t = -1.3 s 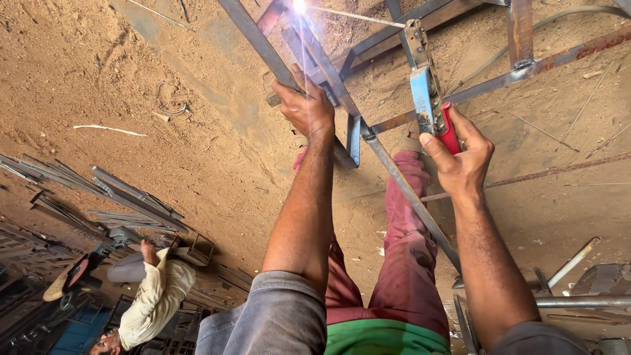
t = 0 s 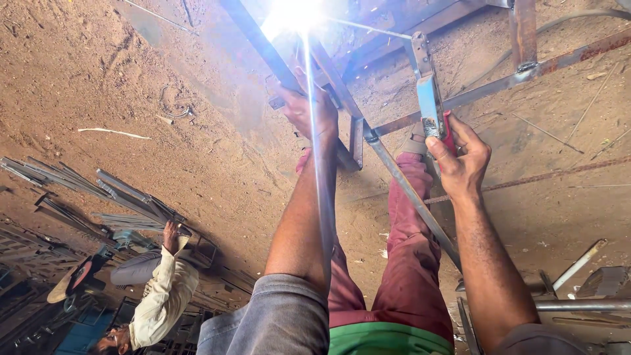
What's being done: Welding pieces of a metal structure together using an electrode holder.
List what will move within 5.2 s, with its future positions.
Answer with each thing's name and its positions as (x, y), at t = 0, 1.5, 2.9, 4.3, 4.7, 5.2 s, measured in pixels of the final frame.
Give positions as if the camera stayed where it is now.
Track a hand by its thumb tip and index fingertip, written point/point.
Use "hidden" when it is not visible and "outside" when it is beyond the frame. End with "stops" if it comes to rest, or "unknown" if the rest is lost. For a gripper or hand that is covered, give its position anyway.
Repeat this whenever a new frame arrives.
blue and red electrode holder with welding rod: (429, 97) (394, 94) (392, 94) (384, 95) (381, 96) (384, 101)
left hand: (301, 67)/(286, 80) (301, 70)/(282, 77) (312, 77)/(274, 87) (301, 73)/(281, 84) (300, 73)/(278, 85) (304, 76)/(270, 80)
right hand: (431, 138)/(443, 113) (391, 139)/(420, 107) (389, 141)/(419, 107) (387, 145)/(420, 106) (386, 146)/(420, 104) (385, 150)/(420, 112)

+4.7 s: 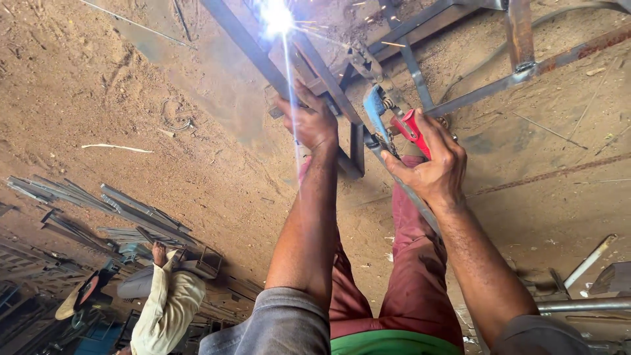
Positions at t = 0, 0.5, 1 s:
blue and red electrode holder with welding rod: (381, 105) (384, 110) (483, 115)
right hand: (388, 154)/(420, 111) (387, 158)/(421, 119) (441, 157)/(455, 138)

